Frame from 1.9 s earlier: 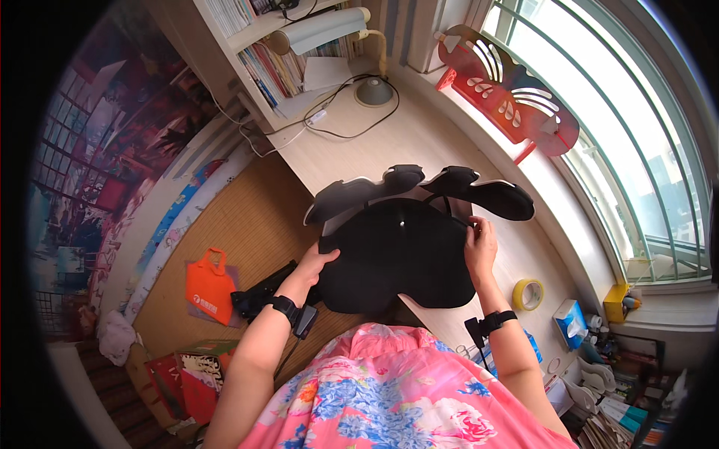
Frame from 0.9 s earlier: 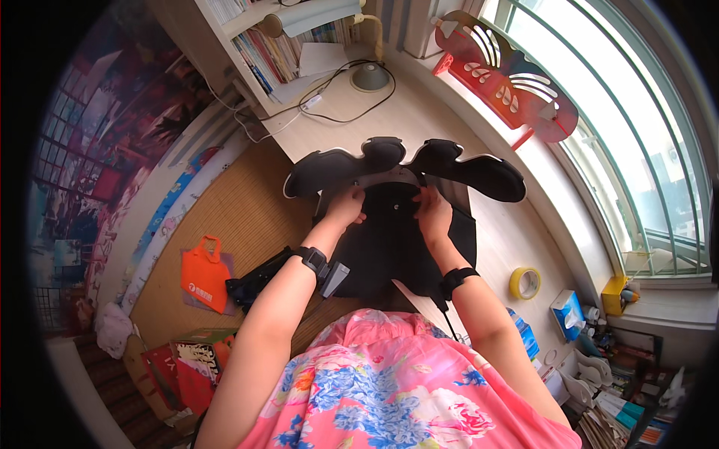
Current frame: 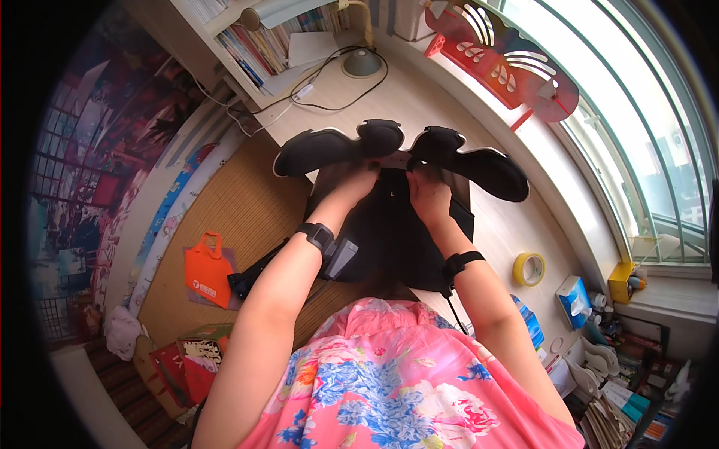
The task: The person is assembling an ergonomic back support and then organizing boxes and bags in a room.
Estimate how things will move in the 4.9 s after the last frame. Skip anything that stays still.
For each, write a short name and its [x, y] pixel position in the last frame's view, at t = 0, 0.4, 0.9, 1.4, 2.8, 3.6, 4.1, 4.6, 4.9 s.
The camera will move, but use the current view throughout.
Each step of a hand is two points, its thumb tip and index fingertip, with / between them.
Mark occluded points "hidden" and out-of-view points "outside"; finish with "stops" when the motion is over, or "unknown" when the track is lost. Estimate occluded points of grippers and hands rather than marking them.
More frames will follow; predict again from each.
black and gray ergonomic back support seat: [392, 204] [390, 204] [390, 204] [390, 207] [387, 210] [390, 206] [389, 205] [388, 198] [367, 193]
left hand: [376, 170]/[380, 164] [364, 174]/[365, 163] [359, 185]/[361, 164] [354, 203]/[356, 181] [365, 206]/[374, 179] [312, 221]/[300, 212] [316, 205]/[305, 200] [411, 275]/[406, 224] [408, 263]/[404, 246]
right hand: [412, 174]/[415, 174] [411, 176]/[415, 170] [411, 184]/[416, 180] [418, 182]/[422, 173] [376, 188]/[378, 174] [383, 178]/[386, 169] [471, 197]/[485, 188] [436, 252]/[450, 239] [416, 259]/[426, 247]

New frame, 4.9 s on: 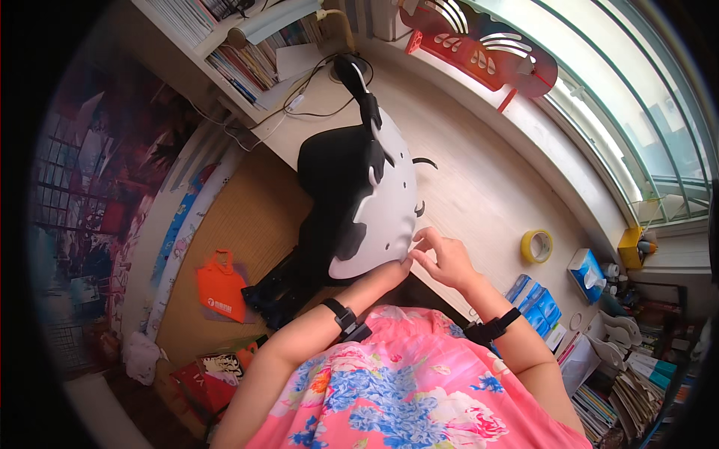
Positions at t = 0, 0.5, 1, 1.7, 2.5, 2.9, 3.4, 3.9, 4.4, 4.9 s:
black and gray ergonomic back support seat: [365, 191] [331, 139] [335, 179] [340, 177] [310, 191] [311, 193] [313, 184] [321, 193] [336, 182] [387, 168]
left hand: [414, 255]/[409, 239] [349, 251]/[350, 222] [318, 229]/[316, 202] [350, 214]/[351, 191] [328, 248]/[325, 222] [337, 250]/[333, 223] [347, 240]/[345, 215] unknown
right hand: [420, 248]/[429, 235] [406, 196]/[398, 199] [422, 191]/[412, 191] [389, 168]/[388, 170] [355, 177]/[353, 176] [359, 177]/[360, 183] [371, 174]/[369, 173] [366, 174]/[366, 177] [393, 180]/[389, 174] [450, 149]/[452, 122]

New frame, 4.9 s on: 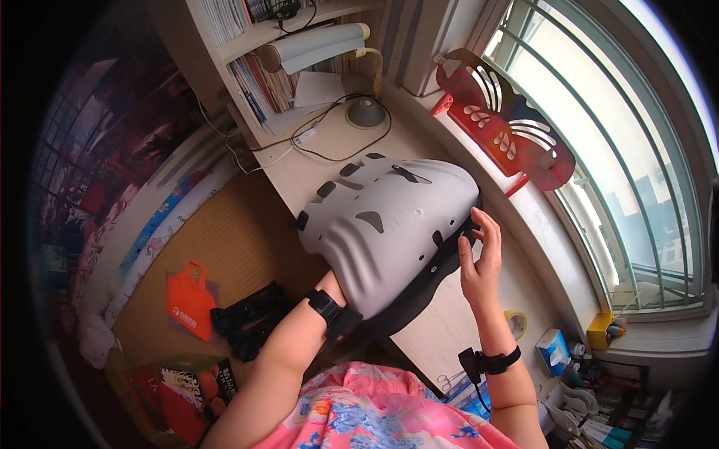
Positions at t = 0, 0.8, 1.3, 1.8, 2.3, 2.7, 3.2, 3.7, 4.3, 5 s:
black and gray ergonomic back support seat: [393, 238] [373, 234] [370, 237] [378, 241] [401, 248] [408, 247] [414, 248] [418, 248] [416, 247] [403, 235]
left hand: [379, 255]/[390, 239] [389, 257]/[396, 240] [392, 264]/[400, 252] [315, 256]/[317, 256] [358, 213]/[364, 217] [382, 233]/[381, 230] [390, 227]/[386, 223] [384, 243]/[381, 235] [392, 242]/[384, 234] [372, 166]/[360, 170]
right hand: [462, 242]/[472, 216] [380, 207]/[373, 205] [371, 216]/[369, 211] [374, 218]/[377, 211] [426, 268]/[424, 250] [398, 239]/[405, 229] [396, 231]/[407, 216] [395, 229]/[403, 205] [399, 224]/[403, 198] [442, 201]/[447, 182]

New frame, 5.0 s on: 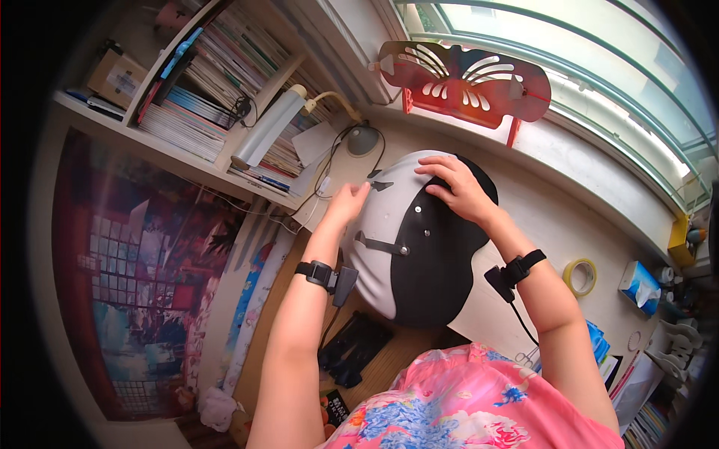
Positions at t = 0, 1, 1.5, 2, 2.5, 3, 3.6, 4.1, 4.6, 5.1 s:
black and gray ergonomic back support seat: [418, 233] [422, 230] [421, 231] [419, 233] [414, 232] [405, 225] [411, 270] [441, 260] [439, 257] [440, 253]
left hand: [370, 187]/[366, 195] [404, 203]/[406, 200] [403, 213]/[413, 204] [407, 221]/[412, 206] [327, 249]/[315, 240] [342, 256]/[349, 251] [422, 331]/[427, 304] [383, 315]/[372, 299] [378, 284]/[364, 274] [381, 268]/[373, 259]
right hand: [429, 189]/[423, 172] [417, 187]/[424, 177] [415, 187]/[424, 177] [416, 185]/[426, 176] [409, 250]/[407, 207] [411, 312]/[423, 261] [479, 300]/[481, 270] [509, 258]/[520, 238] [504, 250]/[514, 241] [457, 224]/[466, 225]

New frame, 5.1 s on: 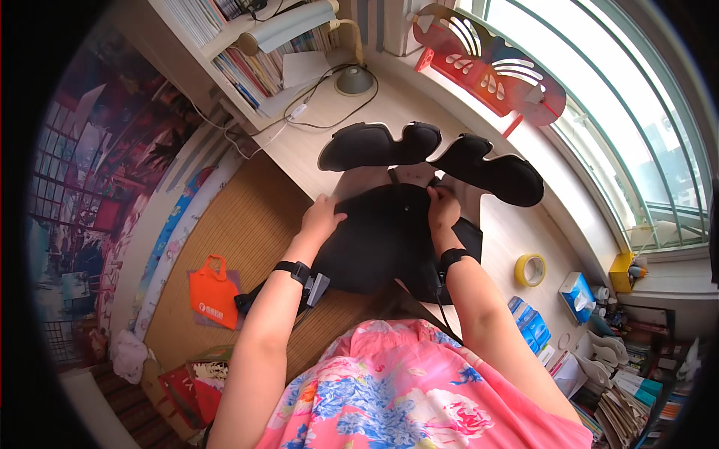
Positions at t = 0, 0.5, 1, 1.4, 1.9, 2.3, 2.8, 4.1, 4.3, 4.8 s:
black and gray ergonomic back support seat: [407, 213] [408, 212] [404, 217] [405, 209] [300, 250] [211, 267] [219, 205] [226, 207] stops
left hand: [342, 213]/[335, 202] [337, 202]/[329, 197] [329, 212]/[328, 217] [341, 248]/[345, 247] [276, 325]/[278, 310] [232, 331]/[233, 323] [214, 255]/[220, 249] [305, 371]/[307, 369] [308, 415]/[308, 414] [238, 431]/[235, 435]
right hand: [429, 190]/[436, 194] [432, 199]/[440, 176] [474, 225]/[483, 227] [473, 237]/[473, 239] [394, 243]/[396, 236] [369, 260]/[379, 210] [396, 263]/[393, 217] [409, 239]/[393, 198] [400, 231]/[385, 191] [261, 383]/[244, 383]

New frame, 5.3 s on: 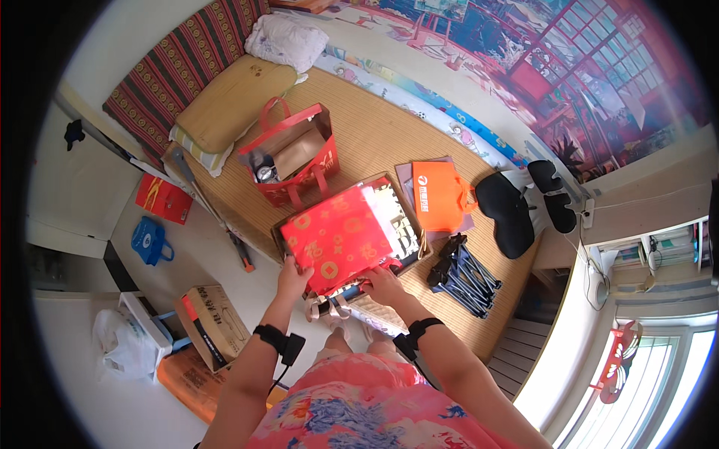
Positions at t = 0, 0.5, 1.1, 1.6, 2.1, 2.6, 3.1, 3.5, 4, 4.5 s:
stack of flat orange and mauve bags: [437, 196] [437, 196] [436, 188] [412, 158] [349, 241] [347, 244] [345, 247] [348, 240] stops
red gift bag with gold patterns: [335, 239] [333, 246] [329, 256] [336, 250] hidden hidden hidden hidden hidden hidden
left hand: [312, 268]/[299, 259] [348, 276]/[329, 236] [349, 290]/[328, 253] [326, 249]/[319, 236] [306, 277]/[289, 262] [342, 300]/[324, 253] [341, 298]/[323, 255] [309, 300]/[286, 276] [310, 312]/[296, 286] [325, 301]/[314, 274]
right hand: [364, 287]/[361, 276] [434, 239]/[434, 241] [443, 221]/[438, 222] [450, 201]/[447, 189] [408, 215]/[388, 210] [386, 273]/[368, 227] [382, 271]/[366, 230] [434, 239]/[435, 224] [453, 295]/[466, 268] [453, 295]/[465, 270]

